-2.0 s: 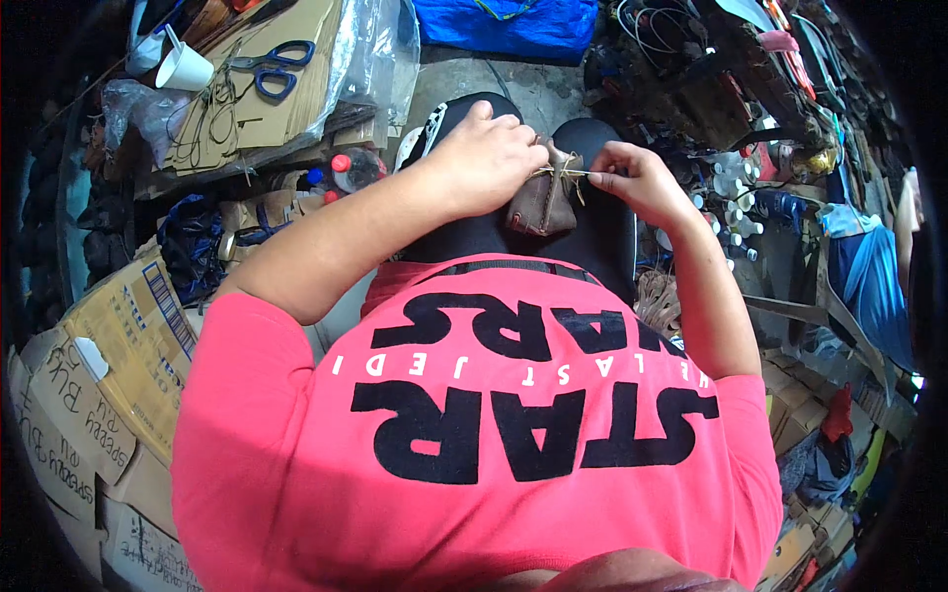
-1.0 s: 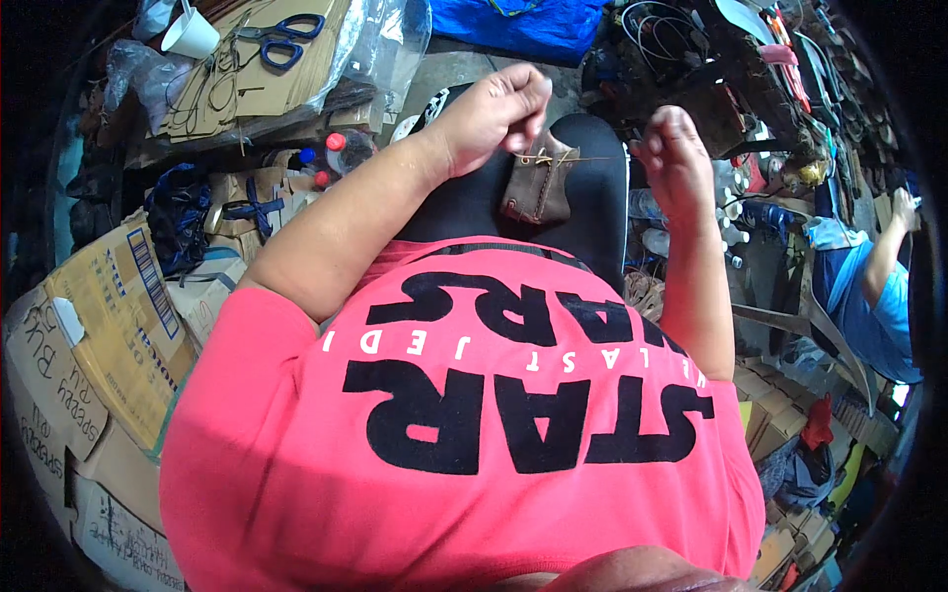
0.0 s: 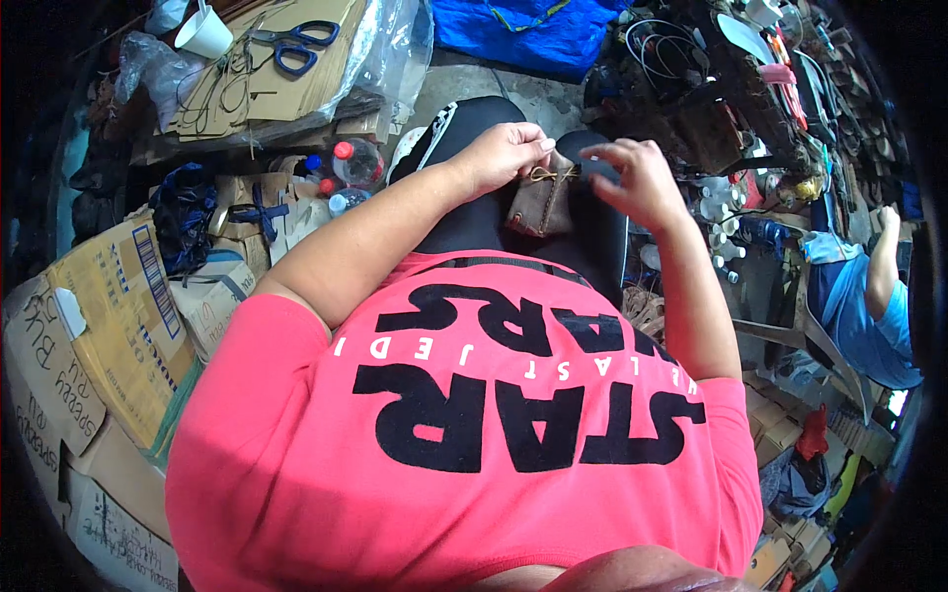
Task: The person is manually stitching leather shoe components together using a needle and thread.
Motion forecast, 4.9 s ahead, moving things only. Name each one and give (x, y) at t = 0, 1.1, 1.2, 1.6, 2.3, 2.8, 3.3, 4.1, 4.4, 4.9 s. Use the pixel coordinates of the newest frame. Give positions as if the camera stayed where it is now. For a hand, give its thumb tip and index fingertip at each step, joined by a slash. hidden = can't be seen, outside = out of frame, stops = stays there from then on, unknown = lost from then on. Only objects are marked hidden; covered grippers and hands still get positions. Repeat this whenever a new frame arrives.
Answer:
tan thread with needles: (551, 175) (583, 174) (584, 180) (582, 174) (566, 170) (560, 155) (562, 166) (556, 165) (567, 169) (570, 140)
left hand: (557, 144)/(549, 166) (536, 175)/(513, 162) (535, 174)/(512, 160) (539, 188)/(519, 178) (541, 188)/(526, 178) (543, 181)/(527, 174) (531, 177)/(514, 169) (451, 99)/(449, 73) (533, 146)/(556, 129) (563, 103)/(569, 95)
right hand: (598, 169)/(592, 155) (628, 190)/(652, 203) (639, 199)/(661, 214) (624, 172)/(619, 159) (586, 170)/(582, 159) (577, 160)/(578, 154) (601, 165)/(609, 152) (691, 166)/(664, 155) (621, 179)/(608, 172) (602, 117)/(604, 103)

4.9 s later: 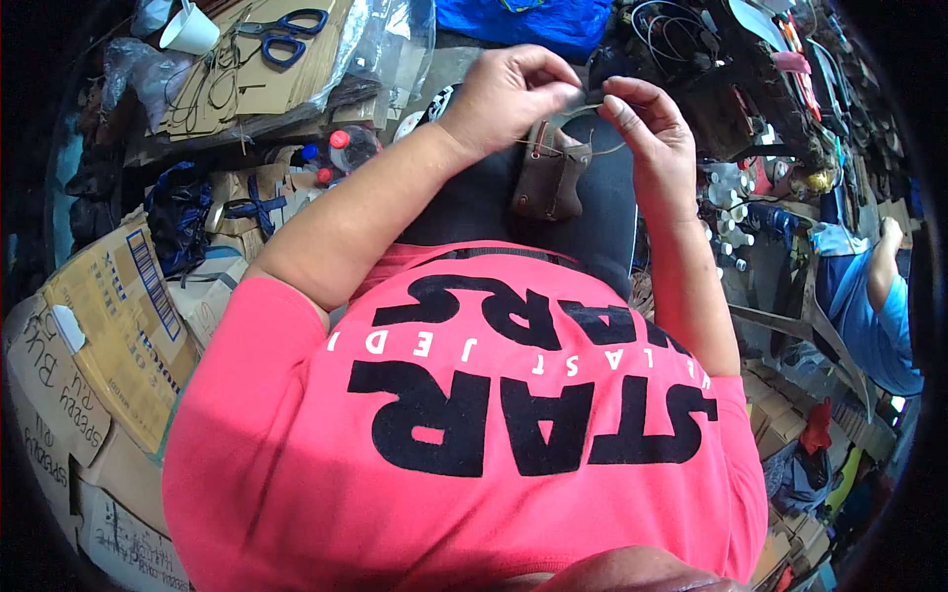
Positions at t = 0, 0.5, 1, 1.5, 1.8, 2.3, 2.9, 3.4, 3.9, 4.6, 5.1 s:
brown leather shoe upper: (551, 176) (546, 177) (548, 179) (548, 196) (554, 202) (552, 199) (538, 145) (546, 183) stops
tan thread with needles: (575, 126) (553, 156) (555, 161) (572, 187) (540, 120) (536, 119) (520, 131) (554, 142) (557, 141) (559, 145) (547, 143)
left hand: (568, 87)/(574, 78) (521, 141)/(538, 134) (532, 154)/(542, 149) (576, 164)/(574, 161) (559, 201)/(583, 189) (559, 206)/(578, 193) (572, 219)/(575, 214) (520, 152)/(520, 142) (512, 151)/(540, 151) (530, 143)/(547, 148) (532, 144)/(541, 138)
right hand: (609, 102)/(611, 87) (568, 188)/(572, 179) (571, 197)/(577, 189) (582, 195)/(587, 187) (630, 181)/(632, 184) (608, 182)/(611, 179) (555, 180)/(560, 167) (576, 203)/(580, 180) (576, 201)/(577, 173) (575, 199)/(573, 173) (573, 193)/(575, 174)

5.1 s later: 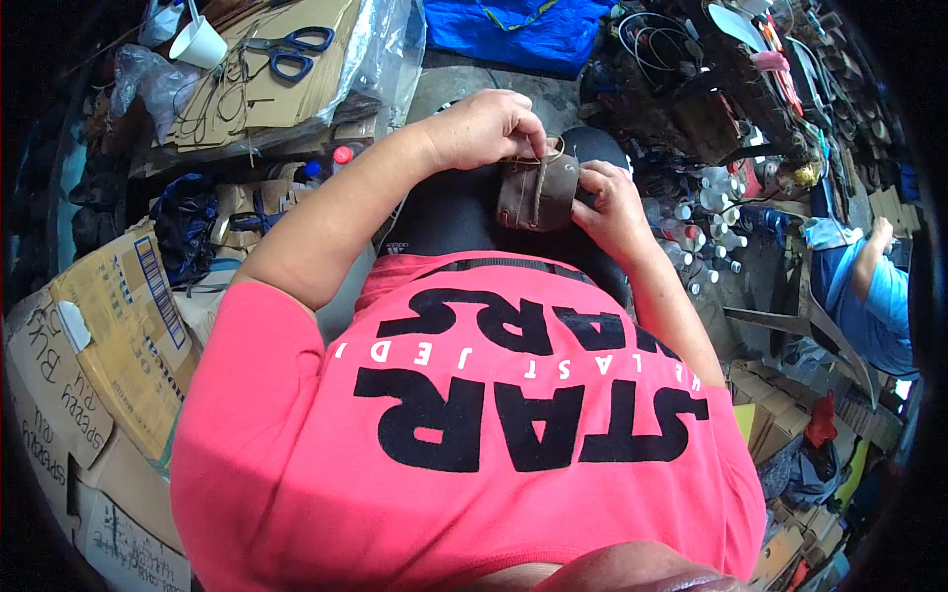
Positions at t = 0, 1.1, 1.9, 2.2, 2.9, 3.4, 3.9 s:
tan thread with needles: (542, 154) (557, 169) (594, 187) (590, 188) (529, 157) (547, 176) (545, 176)
left hand: (528, 155)/(536, 149) (551, 213)/(570, 156) (525, 184)/(498, 182) (505, 167)/(506, 160) (507, 114)/(521, 106) (525, 175)/(532, 172) (528, 174)/(537, 172)
right hand: (568, 200)/(569, 182) (583, 203)/(584, 195) (730, 177)/(721, 178) (701, 188)/(698, 185) (580, 200)/(588, 216) stops

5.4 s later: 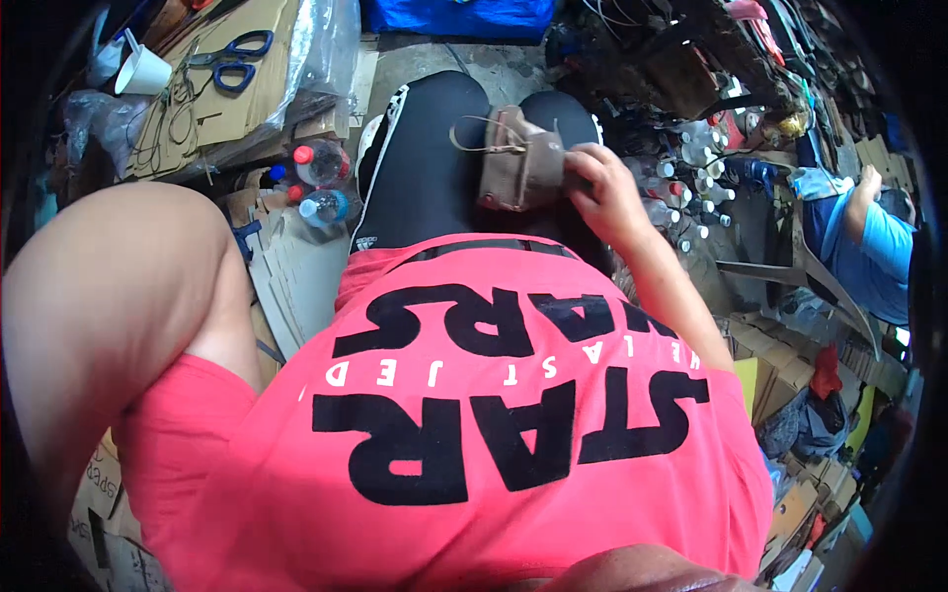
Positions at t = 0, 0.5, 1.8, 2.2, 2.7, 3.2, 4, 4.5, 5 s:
brown leather shoe upper: (521, 163) (523, 171) (523, 171) (523, 171) (523, 171) (523, 171) (523, 171) (501, 124) (506, 111)
tan thread with needles: (483, 139) (528, 157) (591, 177) (583, 173) (601, 168) (630, 103) (492, 71) (491, 69) (533, 38)
left hand: (726, 277)/(785, 213) (741, 325)/(790, 251) (608, 143)/(577, 119) (711, 170)/(694, 164) (616, 160)/(600, 162) (634, 42)/(644, 58) outside outside outside
right hand: (572, 182)/(563, 163) (595, 193)/(591, 185) (665, 190)/(651, 176) (611, 179)/(596, 166) (644, 186)/(639, 174) (682, 121)/(661, 99) (548, 98)/(546, 85) (537, 82)/(539, 67) (546, 75)/(533, 57)

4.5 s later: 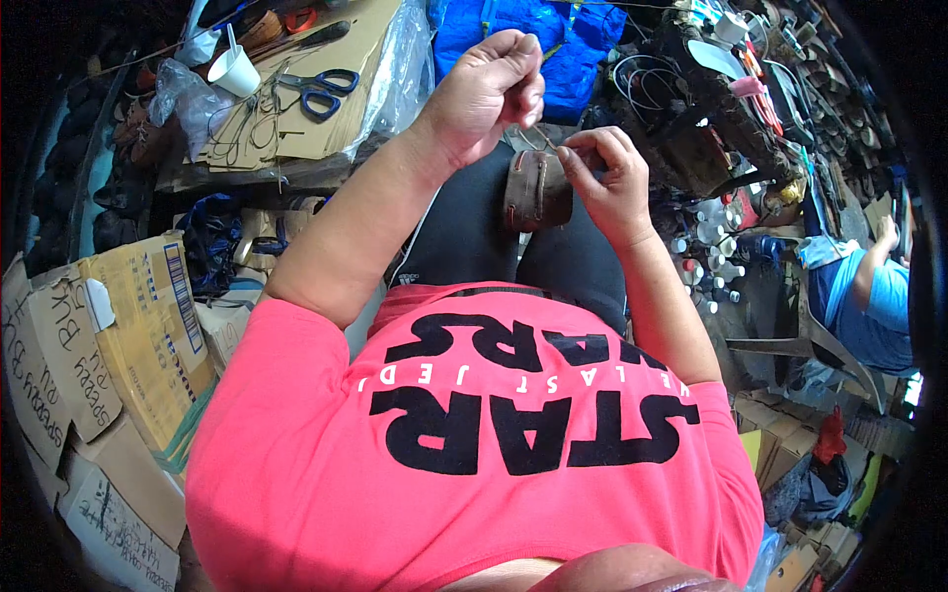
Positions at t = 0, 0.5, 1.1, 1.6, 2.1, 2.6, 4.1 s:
brown leather shoe upper: (538, 188) (542, 179) (542, 179) (546, 183) (552, 179) (552, 179) (559, 191)
tan thread with needles: (535, 141) (569, 118) (582, 134) (586, 143) (588, 138) (590, 135) (603, 142)
left hand: (532, 41)/(536, 67) (603, 39)/(603, 59) (636, 53)/(629, 80) (633, 55)/(628, 76) (603, 34)/(600, 58) (621, 39)/(619, 65) (618, 49)/(613, 70)
right hand: (569, 155)/(572, 143) (577, 150)/(568, 134) (564, 152)/(585, 151) (568, 158)/(585, 155) (595, 173)/(597, 171) (587, 153)/(598, 161) (608, 200)/(608, 191)

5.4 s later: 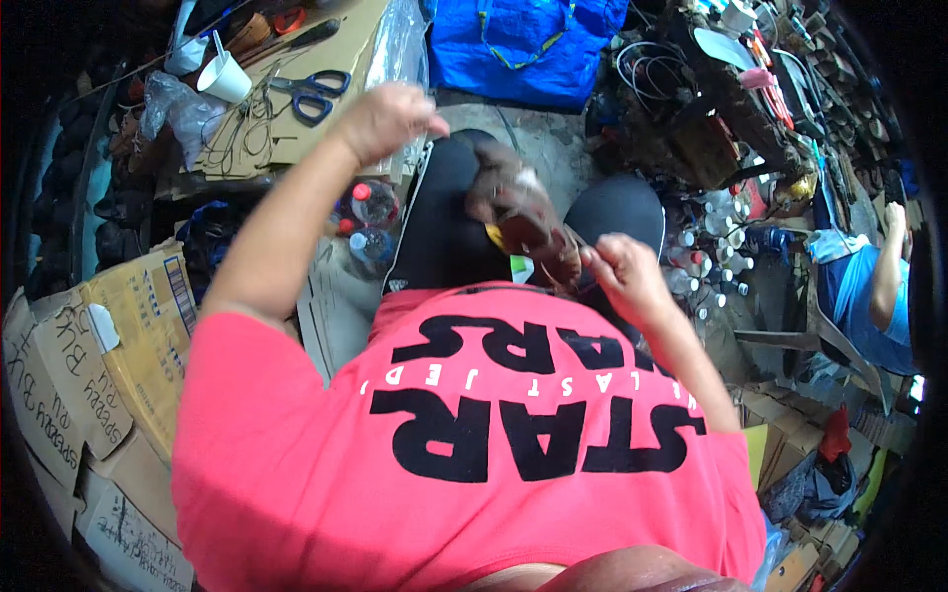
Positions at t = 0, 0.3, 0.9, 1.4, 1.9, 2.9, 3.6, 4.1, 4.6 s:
brown leather shoe upper: (521, 215) (513, 184) stops
tan thread with needles: (518, 181) (583, 176) (605, 100) (609, 89) (605, 49) (586, 81) (603, 106) (587, 60) (491, 100)
left hand: (442, 129)/(418, 117) (431, 67)/(465, 66) (592, 63)/(611, 85) (585, 100)/(594, 104) (571, 28)/(585, 33) (619, 50)/(622, 42) (581, 110)/(579, 113) (563, 17)/(582, 35) outside/(409, 8)
right hand: (587, 251)/(599, 261) (681, 163)/(655, 152) (651, 70)/(615, 79) (642, 80)/(636, 69) (616, 64)/(620, 52) (589, 87)/(569, 81) (645, 74)/(646, 103) (612, 70)/(595, 64) (568, 130)/(560, 139)

